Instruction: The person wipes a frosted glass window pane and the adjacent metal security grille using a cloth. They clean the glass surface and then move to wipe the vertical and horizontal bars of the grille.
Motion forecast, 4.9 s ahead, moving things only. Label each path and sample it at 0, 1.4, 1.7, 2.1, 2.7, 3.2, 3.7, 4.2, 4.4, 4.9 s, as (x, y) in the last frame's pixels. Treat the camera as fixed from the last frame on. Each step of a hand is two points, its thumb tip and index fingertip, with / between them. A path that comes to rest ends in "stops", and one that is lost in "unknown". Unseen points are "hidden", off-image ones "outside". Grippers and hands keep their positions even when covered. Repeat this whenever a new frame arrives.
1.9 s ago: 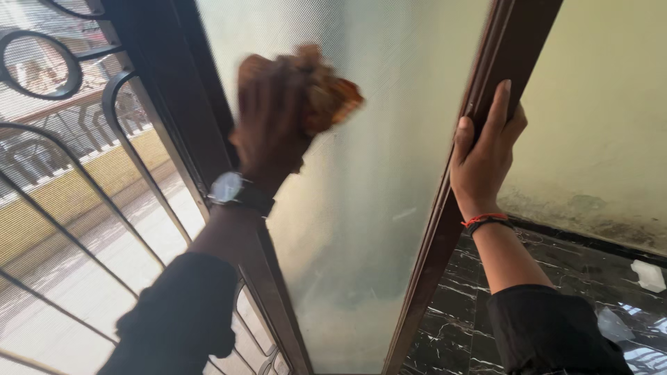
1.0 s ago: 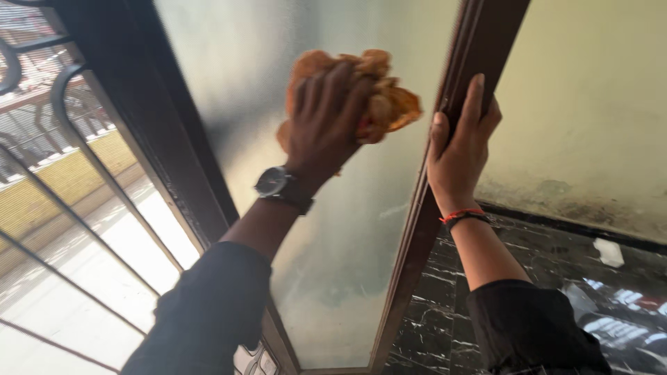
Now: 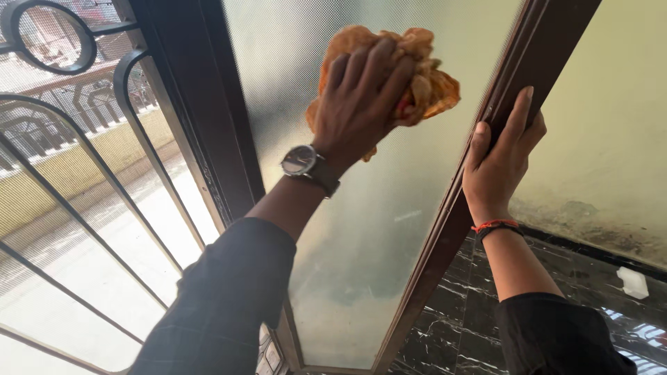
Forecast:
orange cloth: (384, 81) (254, 95) (273, 138) (314, 153) (284, 129) (255, 196) (245, 202) (225, 192) (215, 169) (211, 165)
left hand: (407, 111)/(409, 69) (273, 113)/(263, 83) (276, 158)/(290, 125) (332, 168)/(341, 141) (304, 140)/(298, 104) (281, 200)/(265, 172) (269, 188)/(235, 172) (220, 179)/(199, 171) (205, 165)/(183, 153) (209, 151)/(179, 135)

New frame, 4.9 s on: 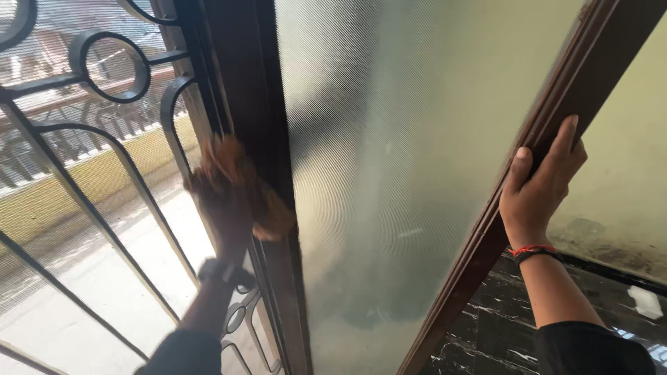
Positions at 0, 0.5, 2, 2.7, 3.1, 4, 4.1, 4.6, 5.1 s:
orange cloth: (240, 187) (241, 180) (262, 202) (295, 211) (290, 175) (244, 133) (271, 154) (373, 194) (302, 188)
left hand: (238, 174)/(211, 159) (235, 169)/(214, 154) (264, 197)/(241, 180) (311, 207)/(327, 197) (302, 195)/(324, 178) (263, 156)/(242, 140) (279, 159)/(260, 137) (382, 211)/(402, 192) (303, 203)/(319, 189)
right hand: (523, 148)/(572, 125) (527, 151)/(573, 124) (528, 160)/(574, 129) (525, 163)/(572, 132) (526, 154)/(575, 130) stops

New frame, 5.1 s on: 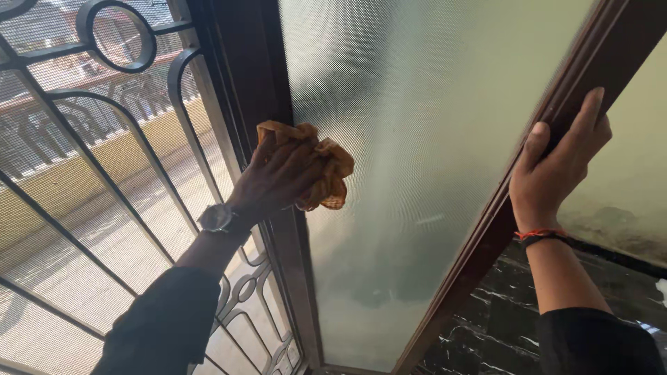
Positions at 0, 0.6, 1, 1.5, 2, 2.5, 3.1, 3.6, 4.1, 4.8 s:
orange cloth: (308, 164) (342, 174) (342, 182) (325, 180) (461, 200) (319, 180) (305, 168) (299, 171) (301, 146) (340, 156)
left hand: (310, 179)/(325, 164) (335, 188)/(357, 175) (368, 191)/(379, 166) (337, 195)/(346, 175) (466, 216)/(492, 202) (326, 191)/(335, 173) (315, 174)/(316, 154) (308, 173)/(315, 149) (311, 157)/(314, 137) (350, 163)/(358, 147)

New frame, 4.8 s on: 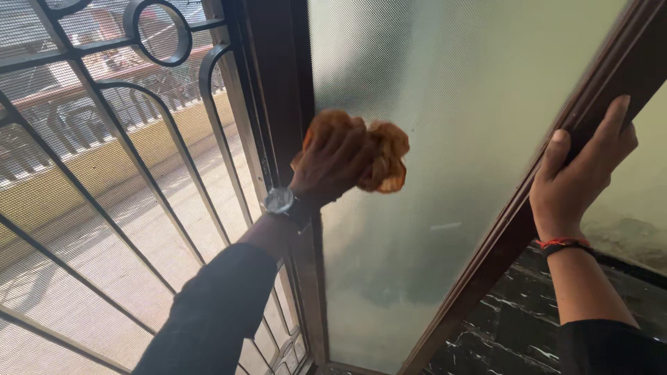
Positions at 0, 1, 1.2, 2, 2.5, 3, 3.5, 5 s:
orange cloth: (356, 152) (394, 132) (385, 124) (416, 152) (422, 152) (363, 189) (231, 180) (221, 195)
left hand: (365, 159)/(374, 144) (407, 153)/(419, 122) (400, 142)/(399, 113) (423, 167)/(442, 145) (422, 168)/(446, 152) (372, 208)/(373, 170) (210, 249)/(171, 211) (152, 209)/(131, 206)
right hand: (562, 138)/(619, 112) (561, 136)/(620, 109) (559, 133)/(620, 110) (558, 133)/(620, 108) (559, 134)/(619, 108) (517, 155)/(581, 132) (217, 181)/(217, 152) (230, 193)/(200, 166)

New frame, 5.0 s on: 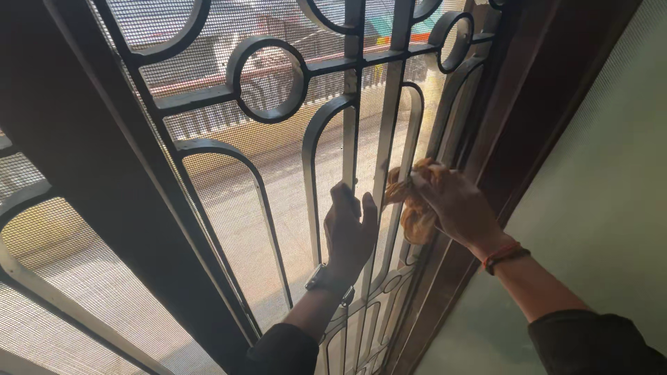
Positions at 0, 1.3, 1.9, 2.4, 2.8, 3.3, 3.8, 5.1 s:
orange cloth: (417, 198) (445, 119) (439, 148) (409, 200) (463, 148) (439, 200) (456, 197) (418, 191)
left hand: (367, 196)/(351, 189) (353, 189)/(347, 195) (340, 192)/(338, 193) (346, 189)/(343, 189) (348, 202)/(350, 190) (351, 189)/(346, 191) (349, 206)/(353, 195) (352, 191)/(348, 193)
right hand: (422, 198)/(409, 168) (434, 137)/(443, 109) (430, 184)/(427, 169) (412, 188)/(405, 157) (490, 118)/(460, 117) (434, 185)/(422, 171) (452, 183)/(441, 169) (422, 195)/(420, 167)

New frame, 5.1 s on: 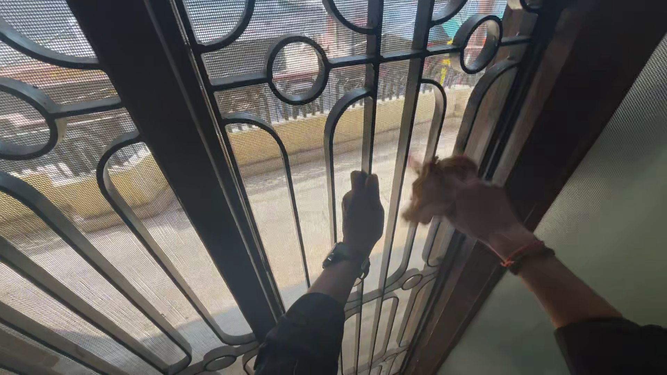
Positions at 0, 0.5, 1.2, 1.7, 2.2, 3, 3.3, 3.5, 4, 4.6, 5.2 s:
orange cloth: (440, 187) (427, 205) (457, 143) (448, 156) (432, 168) (369, 206) (418, 190) (445, 178) (470, 172) (451, 173) (412, 181)
left hand: (374, 179)/(371, 182) (374, 191)/(370, 177) (307, 172)/(300, 182) (308, 174)/(304, 189) (307, 174)/(304, 188) (309, 174)/(303, 188) (308, 172)/(302, 188) (308, 174)/(302, 188) (307, 175)/(302, 187) (301, 175)/(293, 190) (298, 174)/(290, 192)
right hand: (442, 192)/(445, 165) (428, 196)/(443, 170) (468, 149)/(457, 139) (458, 156)/(455, 145) (416, 176)/(419, 167) (368, 216)/(373, 190) (417, 188)/(400, 177) (425, 182)/(419, 186) (462, 168)/(442, 171) (409, 177)/(404, 186) (404, 203)/(398, 183)

